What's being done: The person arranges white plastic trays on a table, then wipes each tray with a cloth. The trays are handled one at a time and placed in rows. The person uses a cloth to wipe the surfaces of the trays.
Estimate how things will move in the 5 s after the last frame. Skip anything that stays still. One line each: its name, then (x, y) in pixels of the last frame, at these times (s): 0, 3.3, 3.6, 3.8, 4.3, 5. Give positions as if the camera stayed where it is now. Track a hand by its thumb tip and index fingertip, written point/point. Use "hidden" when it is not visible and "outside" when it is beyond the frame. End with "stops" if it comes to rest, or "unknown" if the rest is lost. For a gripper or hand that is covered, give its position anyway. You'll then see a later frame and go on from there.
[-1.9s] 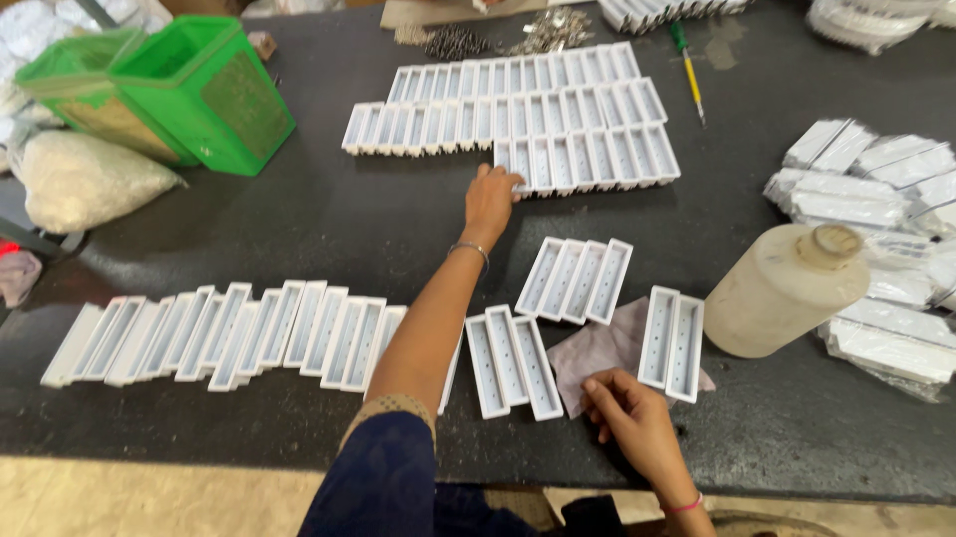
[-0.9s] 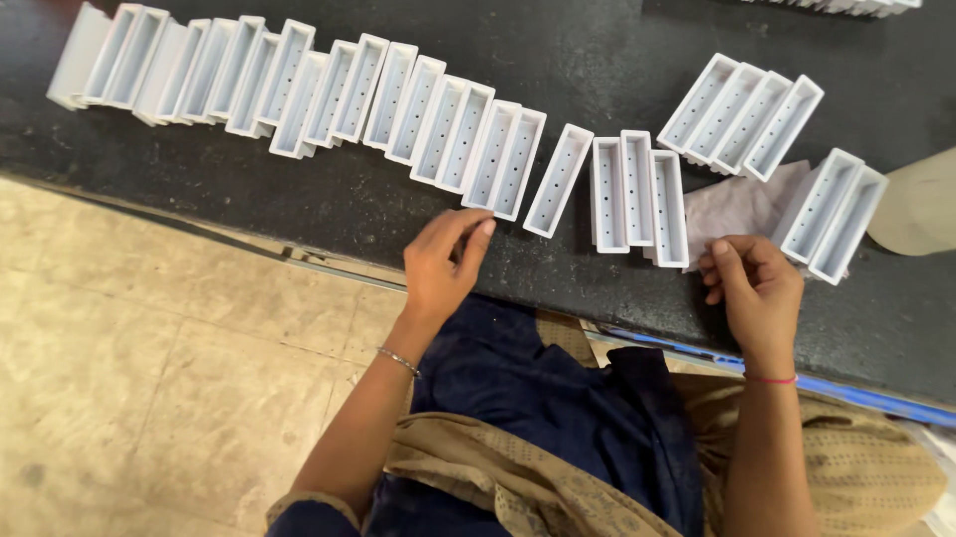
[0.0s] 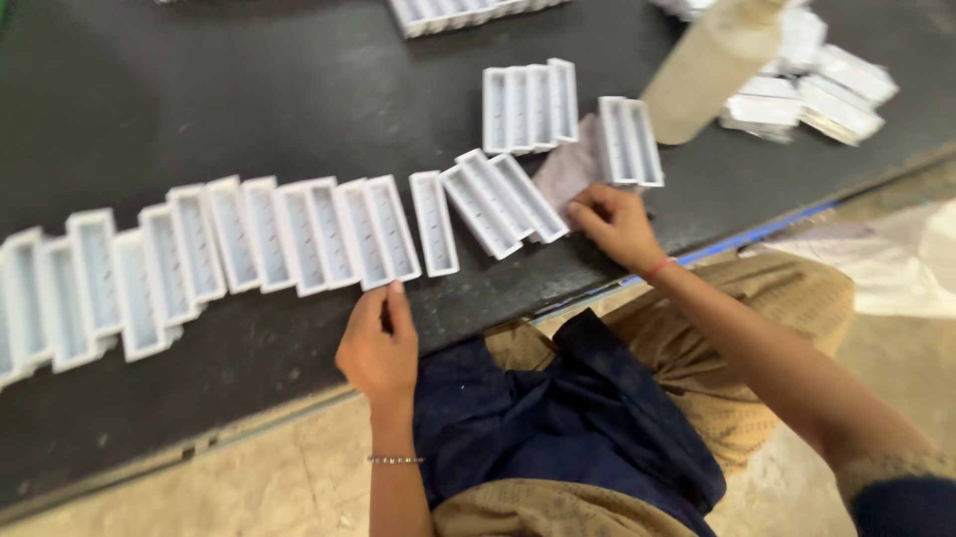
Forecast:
mauve wiping cloth: (569, 167) (569, 167) (569, 167) (569, 167) (574, 199) (616, 239)
white plastic tray: (642, 143) (642, 143) (641, 150) (633, 132) (625, 131) (595, 98)
white plastic tray: (617, 140) (617, 140) (610, 144) (605, 146) (602, 148) (573, 113)
right hand: (574, 207)/(574, 212) (592, 209)/(583, 200) (642, 148)/(646, 144) (610, 156)/(627, 149) (606, 156)/(617, 151) (572, 119)/(585, 118)

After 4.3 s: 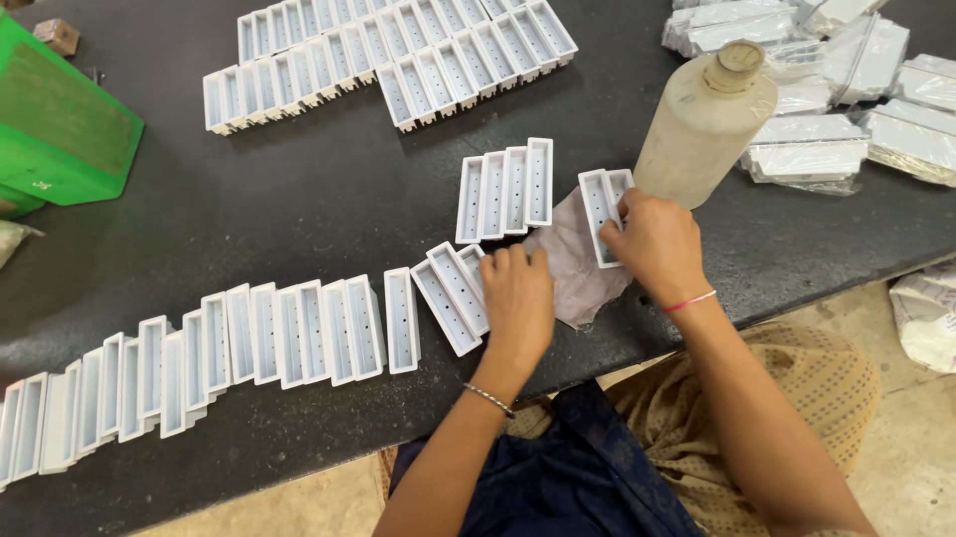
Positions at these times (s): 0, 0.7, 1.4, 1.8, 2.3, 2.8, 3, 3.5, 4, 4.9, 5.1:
mauve wiping cloth: (575, 272) (622, 316) (545, 253) (563, 236) (544, 261) (536, 300) (548, 273) (547, 247) (498, 277) (728, 59) (708, 50)
white plastic tray: (624, 197) (595, 162) (590, 178) stops
white plastic tray: (599, 218) (572, 180) (564, 176) stops
left hand: (547, 283)/(539, 254) (590, 325)/(598, 310) (524, 252)/(522, 238) (517, 250)/(504, 232) (501, 257)/(500, 262) (503, 267)/(504, 270) (496, 254)/(487, 246) (512, 247)/(532, 245) (493, 270)/(487, 254) (440, 281)/(438, 269) (420, 289)/(415, 278)
right hand: (608, 224)/(623, 215) (575, 184)/(592, 180) (571, 263)/(551, 222) (575, 224)/(560, 188) (587, 211)/(557, 208) (544, 257)/(527, 238) (553, 237)/(546, 237) (565, 220)/(557, 231) (516, 286)/(495, 240) (735, 54)/(737, 45) (721, 63)/(724, 44)

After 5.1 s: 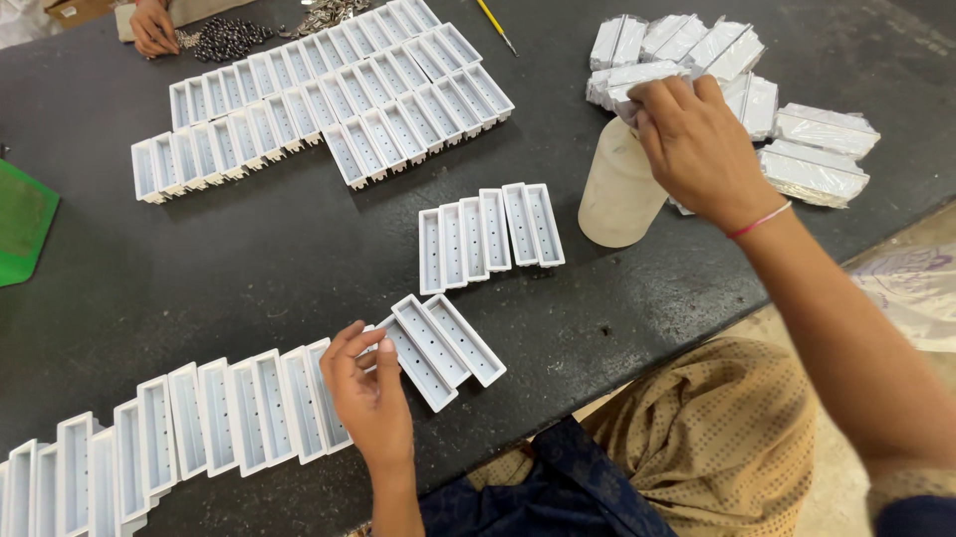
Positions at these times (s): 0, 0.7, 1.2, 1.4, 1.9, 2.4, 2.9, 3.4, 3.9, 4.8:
mauve wiping cloth: (630, 107) (645, 113) (836, 300) (853, 302) (779, 285) (699, 266) (611, 246) (614, 248) (624, 245) (622, 260)
translucent plastic bottle: (623, 179) (630, 182) (918, 213) outside (717, 141) (658, 173) stops
white plastic tray: (545, 224) (545, 224) (545, 224) (545, 224) (545, 224) (545, 224) (545, 224) (545, 224) (545, 224) (544, 249)
three white plastic trays: (436, 348) (436, 348) (436, 348) (436, 348) (436, 348) (436, 348) (431, 339) (426, 345) (401, 354) (405, 359)
left hand: (387, 345)/(381, 333) (449, 405)/(445, 398) (447, 405)/(442, 399) (441, 407)/(435, 399) (448, 406)/(444, 396) (452, 405)/(450, 396) (486, 365)/(460, 339) (445, 341)/(432, 318) (418, 349)/(409, 325) (546, 298)/(544, 288)
right hand: (641, 117)/(641, 101) (642, 106)/(669, 108) (896, 257)/(880, 269) (901, 265)/(886, 280) (826, 70)/(828, 78) (769, 47)/(767, 67) (628, 208)/(594, 233) (628, 214)/(595, 237) (644, 211)/(604, 233) (625, 239)/(602, 226)

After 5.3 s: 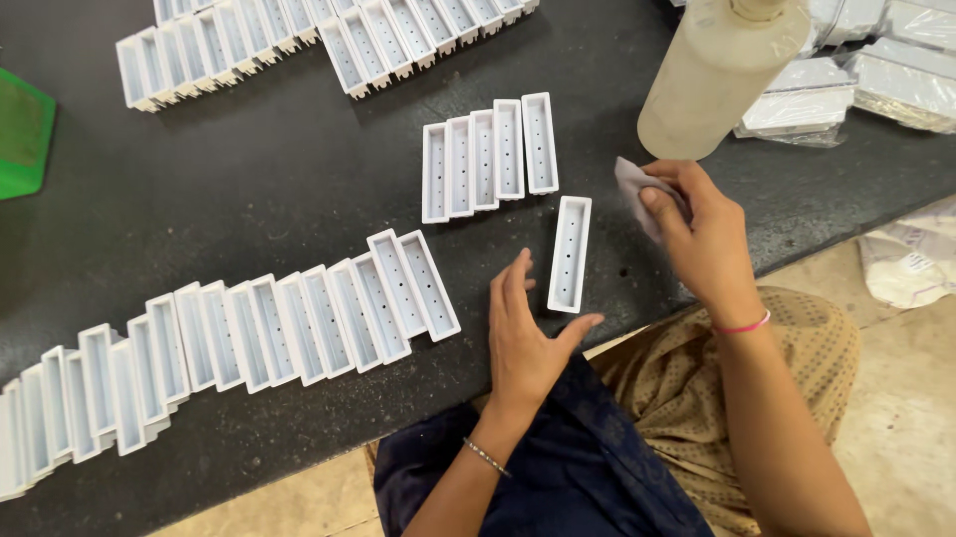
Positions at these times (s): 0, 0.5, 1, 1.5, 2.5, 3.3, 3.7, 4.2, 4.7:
mauve wiping cloth: (642, 194) (574, 220) (547, 285) (547, 277) (585, 260) (591, 306) (659, 151) (631, 168) (537, 212)
white plastic tray: (569, 254) (573, 258) (588, 245) (586, 245) (582, 254) (577, 251) (585, 284) stops
white plastic tray: (539, 143) (539, 143) (539, 143) (539, 143) (539, 143) (539, 143) (539, 143) (541, 143) (552, 189)
left hand: (593, 316)/(529, 257) (573, 303)/(545, 293) (568, 300)/(544, 293) (572, 300)/(545, 296) (570, 305)/(548, 297) (573, 299)/(546, 291) (566, 338)/(530, 282) (550, 204)/(551, 185) (568, 255)/(522, 210)
right hand: (647, 193)/(651, 171) (583, 239)/(583, 224) (567, 291)/(556, 268) (567, 294)/(554, 270) (607, 267)/(593, 248) (592, 303)/(582, 290) (663, 150)/(658, 140) (634, 166)/(630, 155) (564, 230)/(548, 208)

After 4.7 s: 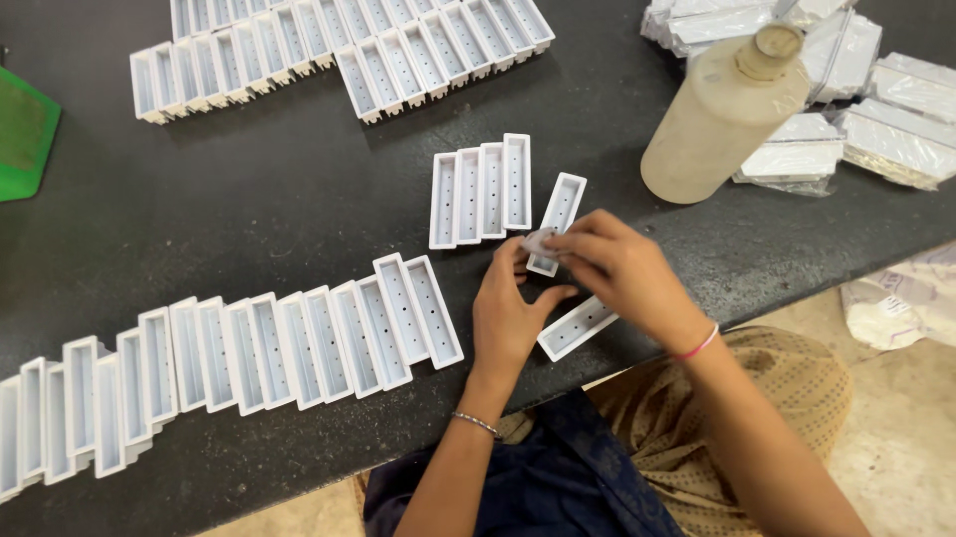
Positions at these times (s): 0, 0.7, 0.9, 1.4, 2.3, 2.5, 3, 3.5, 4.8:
mauve wiping cloth: (541, 243) (575, 184) (539, 254) (589, 176) (599, 171) (605, 174) (544, 253) (660, 212) (665, 227)
white plastic tray: (583, 324) (583, 324) (583, 324) (583, 324) (583, 324) (583, 324) (583, 324) (583, 324) (605, 313)
white plastic tray: (557, 222) (562, 232) (570, 217) (566, 229) (565, 227) (566, 227) (568, 219) (569, 228) (588, 283)
left hand: (568, 287)/(525, 240) (563, 278)/(527, 235) (568, 274)/(526, 231) (568, 276)/(532, 232) (564, 264)/(545, 248) (565, 265)/(547, 252) (572, 262)/(530, 228) (561, 266)/(532, 235) (559, 306)/(566, 297)
right hand: (567, 262)/(551, 241) (583, 199)/(572, 186) (561, 267)/(543, 251) (596, 189)/(587, 178) (615, 179)/(607, 164) (610, 188)/(604, 177) (565, 271)/(548, 256) (671, 223)/(664, 205) (670, 233)/(667, 212)

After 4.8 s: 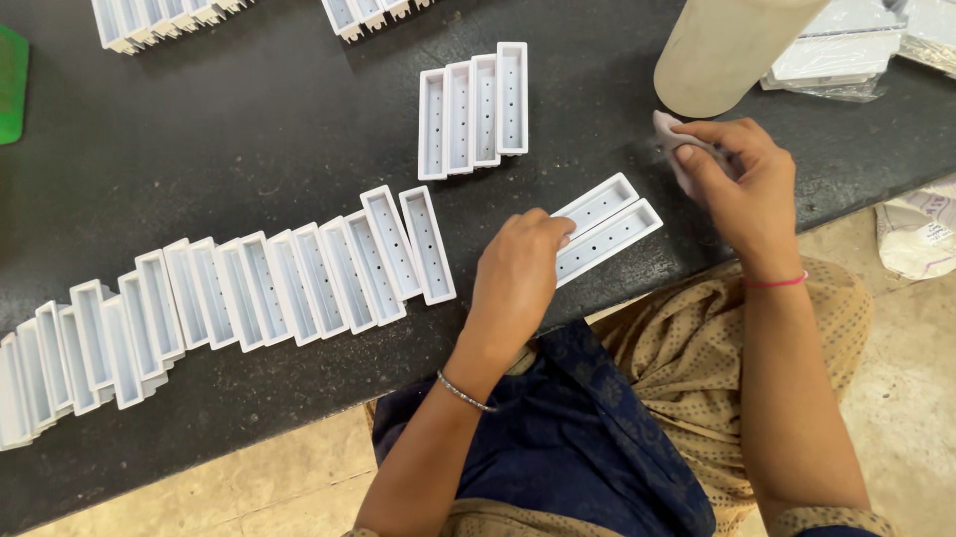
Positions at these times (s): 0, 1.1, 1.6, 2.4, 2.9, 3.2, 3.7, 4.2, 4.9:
mauve wiping cloth: (680, 146) (630, 148) (625, 146) (624, 146) (622, 145) (621, 146) (614, 147) (629, 148) (664, 145)
white plastic tray: (606, 242) (380, 80) (313, 16) (316, 4) (315, 6) (313, 1) (306, 5) stops
white plastic tray: (589, 210) (351, 70) (284, 3) (294, 11) (292, 10) outside (284, 15) stops
white plastic tray: (512, 98) (512, 98) (512, 98) (512, 98) (512, 98) (512, 98) (512, 98) (532, 122) (595, 200)
white plastic tray: (485, 110) (485, 110) (485, 110) (485, 110) (485, 110) (485, 110) (485, 110) (503, 103) (551, 188)
left hand: (560, 238)/(568, 228) (370, 103)/(359, 93) (308, 27)/(305, 24) (328, 63)/(313, 48) (324, 62)/(313, 52) (341, 53)/(320, 26) (436, 60)/(423, 58) (515, 140)/(496, 146) (577, 256)/(556, 227)
right hand: (684, 153)/(683, 129) (634, 150)/(635, 133) (624, 150)/(624, 127) (625, 150)/(625, 128) (624, 150)/(623, 128) (622, 150)/(624, 127) (614, 150)/(615, 129) (631, 154)/(630, 128) (668, 148)/(671, 125)

